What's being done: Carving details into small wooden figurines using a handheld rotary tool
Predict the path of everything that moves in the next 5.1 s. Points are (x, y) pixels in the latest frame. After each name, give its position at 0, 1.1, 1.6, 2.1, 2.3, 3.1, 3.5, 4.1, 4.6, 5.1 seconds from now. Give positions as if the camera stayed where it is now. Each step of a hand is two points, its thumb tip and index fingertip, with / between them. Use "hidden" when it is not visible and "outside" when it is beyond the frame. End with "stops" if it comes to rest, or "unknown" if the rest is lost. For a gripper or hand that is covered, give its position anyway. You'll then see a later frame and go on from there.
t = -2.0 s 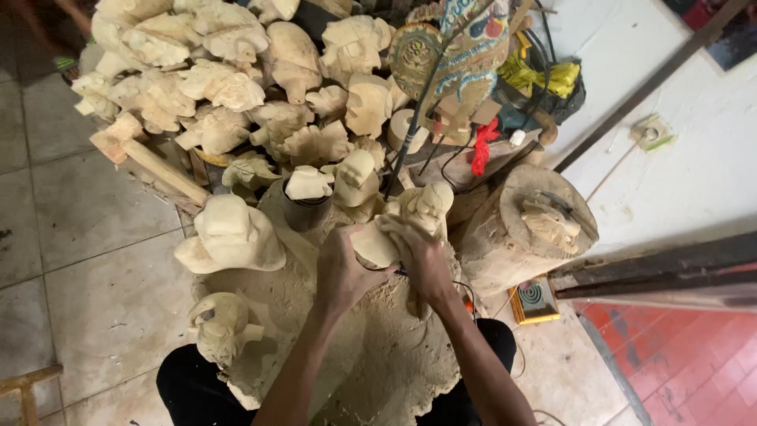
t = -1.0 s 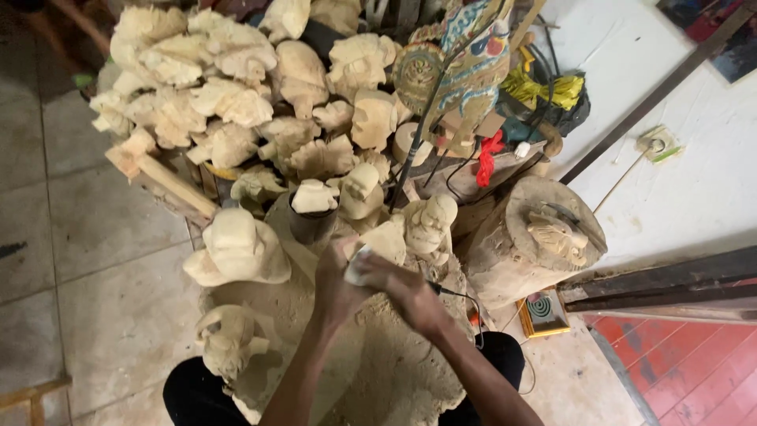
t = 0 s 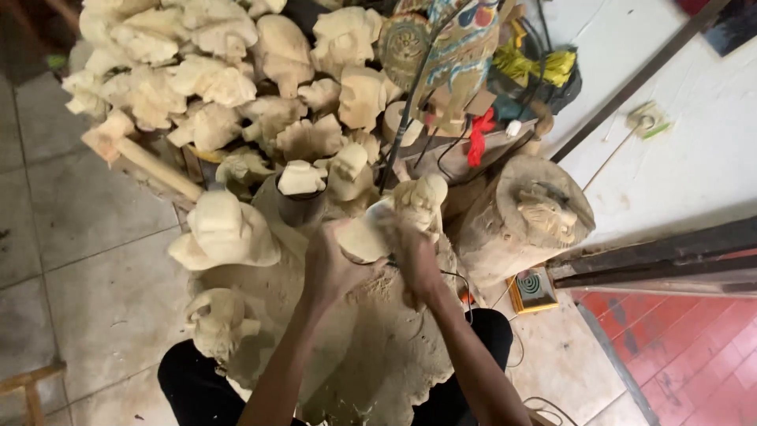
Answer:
blocky-headed wooden figurine: (361, 238) (345, 231) (344, 272) (342, 284) (353, 277) (339, 260) (344, 258) (346, 260) (346, 260) (331, 263)
left hand: (382, 264)/(345, 222) (364, 250)/(316, 209) (366, 247)/(328, 212) (351, 352)/(348, 267) (378, 357)/(376, 274) (350, 271)/(331, 235) (338, 254)/(330, 243) (344, 255)/(332, 245) (344, 252)/(330, 245) (338, 296)/(324, 242)
right hand: (378, 228)/(379, 225) (412, 224)/(403, 218) (375, 245)/(367, 235) (370, 250)/(350, 249) (372, 249)/(357, 245) (375, 255)/(364, 244) (351, 268)/(341, 259) (360, 279)/(348, 272) (358, 272)/(349, 266) (355, 278)/(341, 271)

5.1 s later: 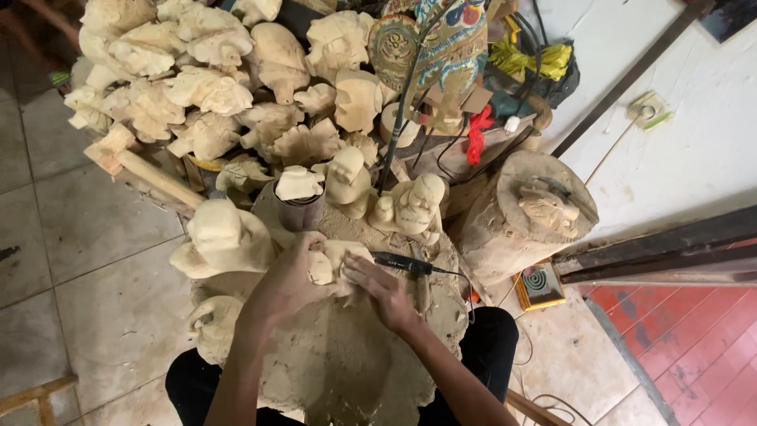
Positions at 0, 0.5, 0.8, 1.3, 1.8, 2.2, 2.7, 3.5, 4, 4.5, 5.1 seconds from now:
blocky-headed wooden figurine: (331, 264) (336, 262) (332, 261) (329, 246) (347, 250) (345, 243) (349, 240) (345, 246) (344, 249) (358, 230) (408, 198)
round-headed wooden figurine: (413, 207) (413, 207) (413, 207) (413, 207) (413, 207) (413, 207) (413, 207) (413, 207) (414, 201) (434, 194) (497, 205)
small piece of sandpaper: hidden (346, 276) (348, 273) hidden hidden hidden hidden (382, 293) stops
left hand: (339, 296)/(324, 244) (346, 288)/(337, 235) (341, 287)/(331, 233) (338, 254)/(320, 230) (360, 254)/(352, 239) (359, 247)/(349, 234) (365, 250)/(354, 227) (356, 273)/(335, 215) (357, 273)/(332, 222) (380, 252)/(342, 201) (425, 214)/(389, 177)
right hand: (356, 279)/(342, 272) (357, 284)/(338, 275) (363, 279)/(344, 269) (393, 239)/(384, 229) (365, 255)/(354, 242) (369, 263)/(357, 250) (380, 262)/(368, 250) (399, 235)/(448, 192) (389, 223)/(440, 191) (409, 216)/(462, 184) (461, 224)/(527, 201)

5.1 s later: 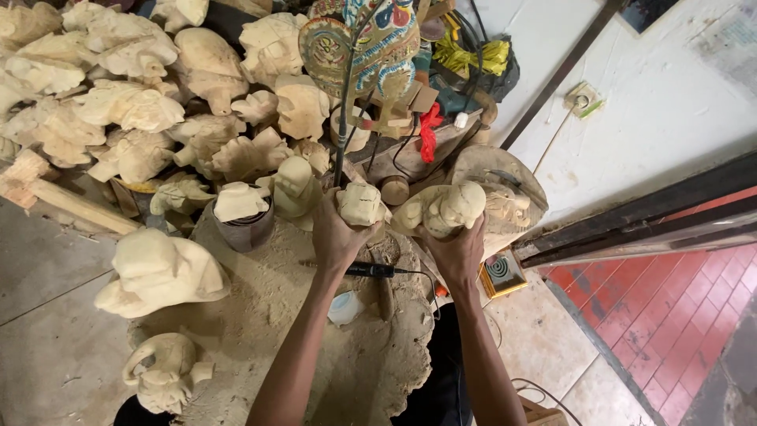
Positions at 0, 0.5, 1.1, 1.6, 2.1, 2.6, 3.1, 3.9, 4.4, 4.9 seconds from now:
round-headed wooden figurine: (446, 211) (446, 210) (425, 222) (322, 249) (298, 261) (297, 271) (299, 270) (289, 308) (266, 297) (274, 255)
small piece of sandpaper: (344, 308) (344, 308) (344, 308) (344, 308) (338, 309) (343, 307) (329, 264) (333, 272) hidden hidden
left hand: (379, 222)/(338, 187) (386, 217)/(342, 188) (363, 230)/(323, 192) (349, 266)/(310, 219) (320, 273)/(286, 233) (319, 266)/(293, 227) (311, 297)/(303, 277) (301, 308)/(290, 300) (265, 263)/(254, 241) (284, 232)/(263, 219)
right hand: (416, 229)/(478, 200) (413, 232)/(475, 198) (395, 247)/(456, 206) (307, 280)/(337, 224) (338, 332)/(338, 312) (342, 322)/(344, 319) (331, 271)/(322, 278) (340, 282)/(327, 276) (315, 295)/(298, 290) (318, 268)/(306, 256)

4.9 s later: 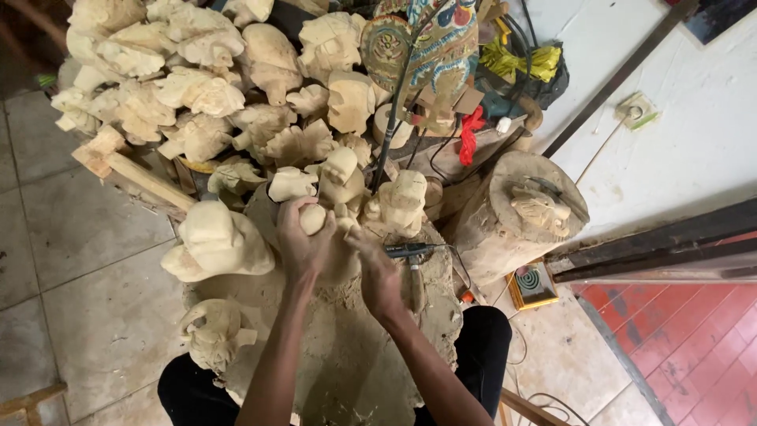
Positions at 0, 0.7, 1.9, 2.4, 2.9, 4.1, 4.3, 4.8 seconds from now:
round-headed wooden figurine: (324, 231) (333, 234) (351, 243) (351, 239) (336, 226) stops
black corded rotary tool: (406, 250) (406, 250) (428, 250) (396, 247) (381, 248) (364, 246) stops
left hand: (331, 214)/(313, 199) (341, 208)/(328, 197) (372, 248)/(356, 212) (368, 253)/(345, 213) (357, 236)/(329, 202) stops
right hand: (359, 252)/(348, 238) (365, 247)/(357, 236) (434, 273)/(436, 245) (400, 279)/(410, 244) (375, 263)/(382, 243) (368, 262)/(369, 234) stops

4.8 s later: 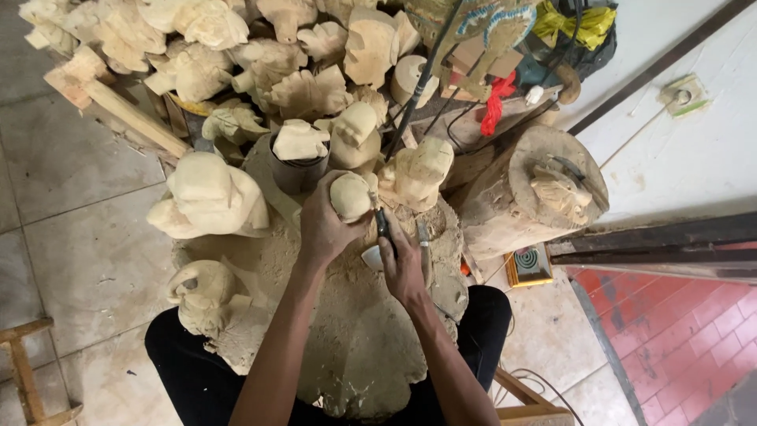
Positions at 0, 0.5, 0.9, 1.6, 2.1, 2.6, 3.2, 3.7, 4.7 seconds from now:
black corded rotary tool: (383, 226) (383, 224) (394, 219) (397, 218) (390, 224) (390, 222) (396, 198) (398, 194) (393, 190)
right hand: (380, 239)/(384, 209) (384, 234)/(387, 203) (391, 229)/(387, 200) (398, 230)/(396, 209) (388, 238)/(388, 227) (393, 233)/(390, 224) (398, 211)/(393, 204) (397, 202)/(377, 185) (392, 197)/(382, 196)

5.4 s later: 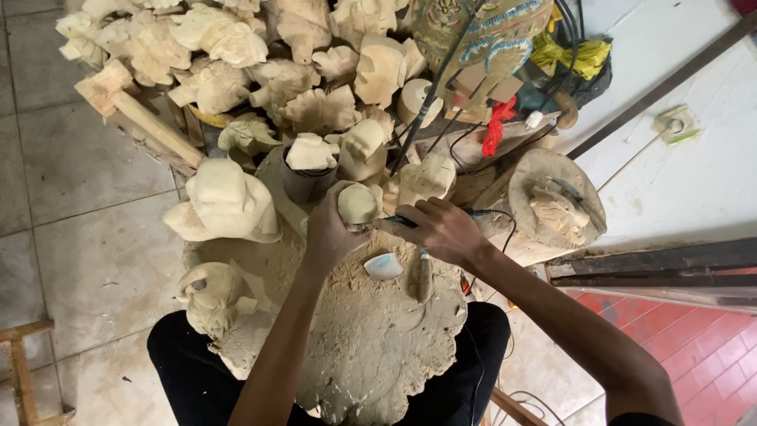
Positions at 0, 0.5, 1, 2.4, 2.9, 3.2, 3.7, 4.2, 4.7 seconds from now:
round-headed wooden figurine: (358, 205) (357, 207) (358, 206) (371, 204) (374, 196) (379, 197) (376, 198) (383, 206) (388, 208)
left hand: (374, 231)/(349, 183) (377, 231)/(350, 182) (377, 235)/(351, 182) (386, 224)/(364, 160) (390, 220)/(370, 157) (393, 216)/(369, 160) (393, 218)/(371, 163) (403, 232)/(379, 167) (404, 235)/(383, 167)
right hand: (403, 221)/(386, 222) (393, 232)/(391, 226) (399, 238)/(393, 233) (406, 220)/(402, 210) (404, 221)/(398, 216) (409, 218)/(404, 210) (408, 223)/(404, 212) stops

